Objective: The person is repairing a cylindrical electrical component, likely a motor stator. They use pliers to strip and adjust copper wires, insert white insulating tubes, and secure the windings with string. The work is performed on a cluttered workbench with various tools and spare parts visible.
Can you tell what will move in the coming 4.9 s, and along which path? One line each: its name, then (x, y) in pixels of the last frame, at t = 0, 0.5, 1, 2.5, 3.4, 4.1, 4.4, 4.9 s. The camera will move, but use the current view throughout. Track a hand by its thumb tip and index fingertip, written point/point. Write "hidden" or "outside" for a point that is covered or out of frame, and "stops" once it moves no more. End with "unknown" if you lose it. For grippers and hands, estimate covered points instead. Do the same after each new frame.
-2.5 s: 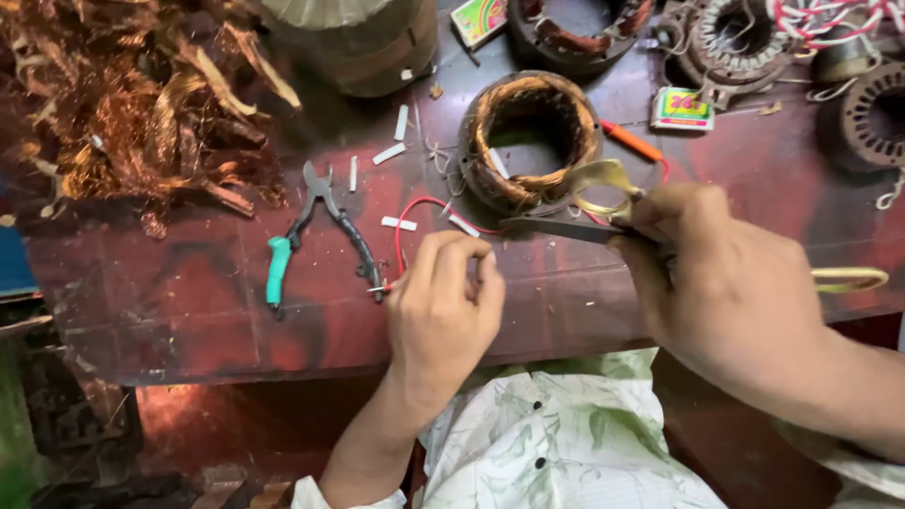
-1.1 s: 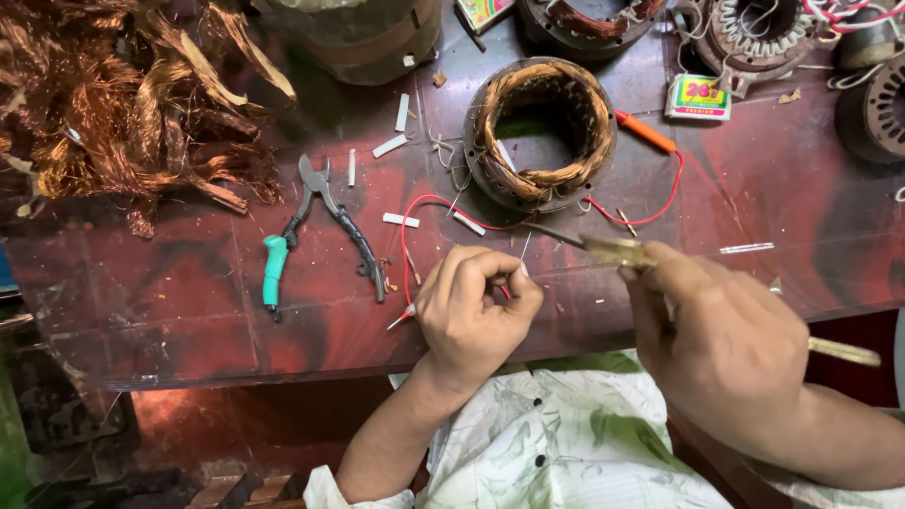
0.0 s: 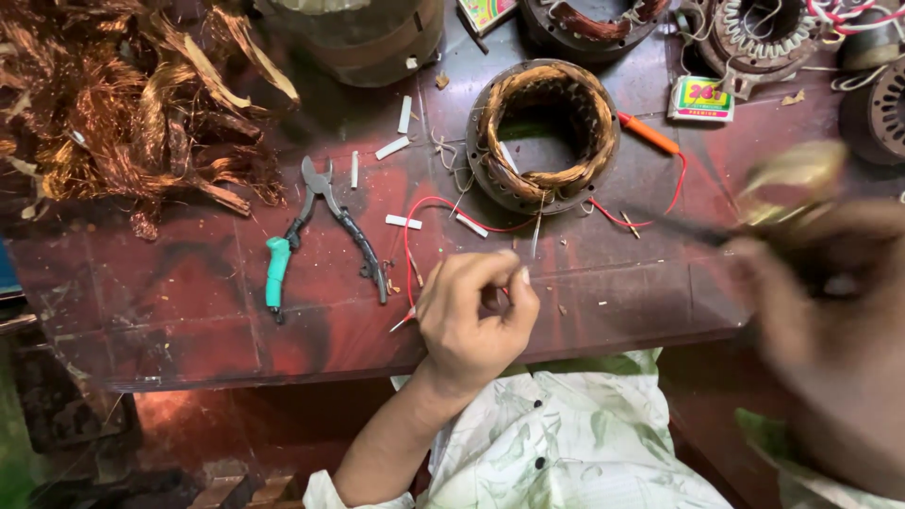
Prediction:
large brass-handled scissors: (756, 238) (813, 115) (791, 138) stops
clear tester probe with orange cap and red lead: (410, 314) (435, 294) (437, 289) (392, 154) (436, 167) (437, 175) stops
orange tester probe with red lead: (649, 134) (649, 134) (643, 111) (579, 227) (587, 233) stops
left hand: (518, 269)/(505, 261) (412, 316)/(362, 299) (423, 312)/(406, 291) (399, 151)/(387, 137) (437, 141)/(447, 109) (438, 127)/(454, 123) stops
right hand: (741, 249)/(790, 238) (805, 109)/(821, 105) (665, 125)/(659, 85) (541, 236)/(553, 222) (546, 237)/(561, 223) (548, 236)/(566, 221) stops

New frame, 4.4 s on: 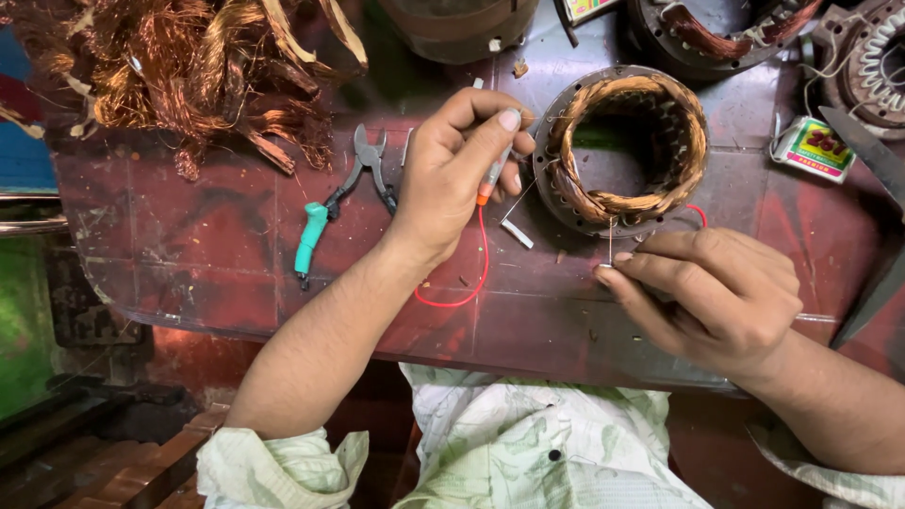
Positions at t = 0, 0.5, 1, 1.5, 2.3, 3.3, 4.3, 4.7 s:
left hand: (508, 119)/(522, 121) (506, 119)/(522, 119) (504, 118)/(523, 119) (504, 119)/(521, 118) (511, 123)/(518, 126) (518, 125)/(527, 111) (513, 124)/(523, 108) (530, 117)/(541, 109)

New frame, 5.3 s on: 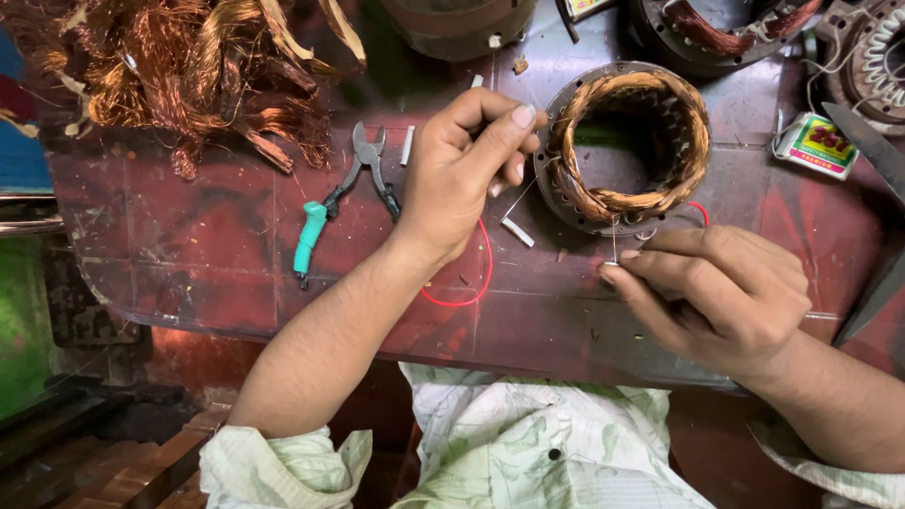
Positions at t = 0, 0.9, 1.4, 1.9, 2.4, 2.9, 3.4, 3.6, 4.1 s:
left hand: (522, 116)/(534, 125) (506, 113)/(533, 122) (513, 122)/(524, 101) (504, 127)/(523, 97) (507, 132)/(530, 104) (509, 134)/(529, 117) (512, 134)/(532, 117) (510, 134)/(530, 117) (495, 125)/(500, 83)
right hand: (605, 262)/(637, 257) (610, 259)/(642, 254) (609, 259)/(643, 257) (609, 259)/(644, 258) (612, 260)/(643, 257) (612, 260)/(647, 258) (616, 267)/(650, 260) (615, 266)/(650, 259) (788, 205)/(809, 177)

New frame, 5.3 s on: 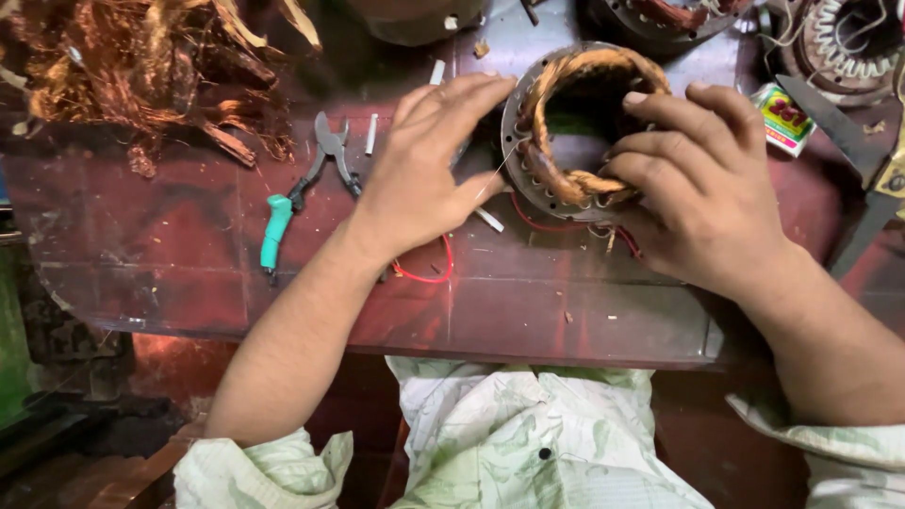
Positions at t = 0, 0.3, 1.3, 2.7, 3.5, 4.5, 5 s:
motor stator with string-tied copper windings: (591, 134) (663, 149) (637, 140) (624, 153) (615, 150) (607, 156) (548, 224)
left hand: (498, 185)/(506, 78) (537, 219)/(517, 73) (546, 230)/(529, 111) (535, 212)/(518, 137) (522, 210)/(515, 132) (532, 219)/(517, 97) (519, 204)/(534, 117)
right hand: (610, 203)/(615, 160) (759, 250)/(718, 130) (782, 137)/(676, 145) (748, 134)/(639, 134) (734, 145)/(640, 155) (700, 221)/(657, 129) (560, 313)/(577, 256)

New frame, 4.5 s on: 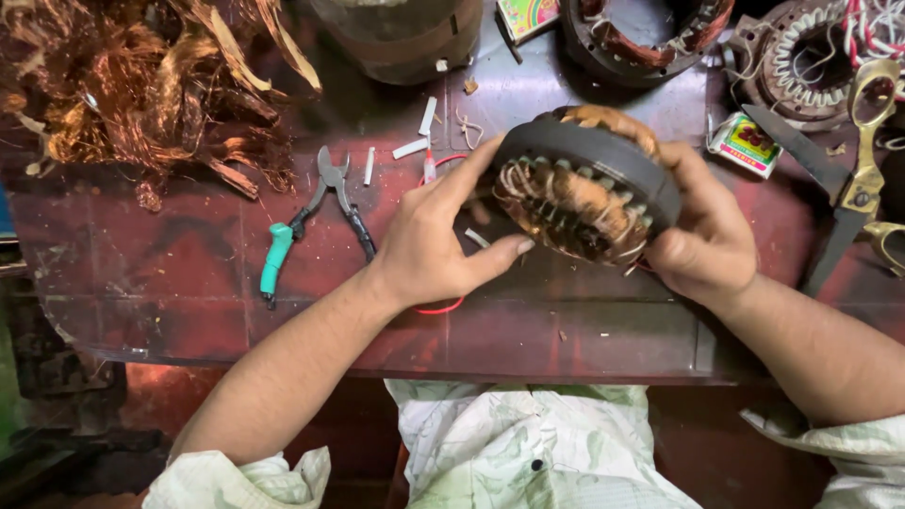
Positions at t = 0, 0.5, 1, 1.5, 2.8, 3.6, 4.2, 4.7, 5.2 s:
motor stator with string-tied copper windings: (584, 184) (532, 247) (547, 232) (537, 237) (592, 182) (610, 174) (601, 160) stops
left hand: (517, 243)/(498, 131) (505, 229)/(514, 149) (502, 214)/(511, 137) (501, 221)/(477, 154) (544, 253)/(515, 155) (607, 285)/(622, 212) (623, 249)/(654, 205) (624, 256)/(648, 206) (631, 257)/(656, 192)
right hand: (673, 243)/(631, 157) (549, 333)/(561, 278) (560, 324)/(584, 262) (582, 340)/(593, 227) (676, 140)/(661, 119) (696, 126)/(705, 95) (687, 133)/(686, 96) (688, 136)/(689, 101) (691, 138)/(690, 102)

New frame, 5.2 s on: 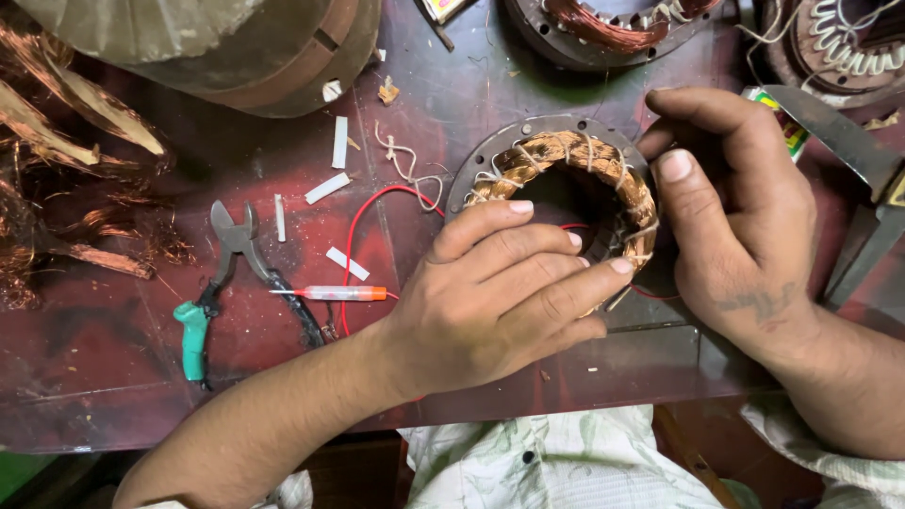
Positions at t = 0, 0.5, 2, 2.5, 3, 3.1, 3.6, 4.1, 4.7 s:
large brass-handled scissors: (888, 198) (888, 198) (888, 198) (888, 198) outside outside (865, 490) stops
motor stator with string-tied copper windings: (554, 209) (557, 212) (571, 226) (493, 257) (500, 255) (494, 250) (481, 263) stops
cutting pliers with teal grip: (240, 284) (240, 284) (240, 284) (240, 284) (240, 284) (240, 284) (240, 284) (240, 284) (323, 345)
left hand: (597, 325)/(620, 267) (586, 329)/(605, 268) (553, 348)/(543, 313) (476, 370)/(469, 334) (470, 353)/(471, 331) (467, 348)/(467, 324) outside/(123, 323) outside/(132, 252) outside/(53, 228)
right hand: (672, 156)/(670, 102) (675, 154)/(674, 99) outside/(885, 82) outside/(897, 113) outside outside (681, 362)/(657, 359) (311, 355)/(304, 326) (334, 324)/(304, 255)

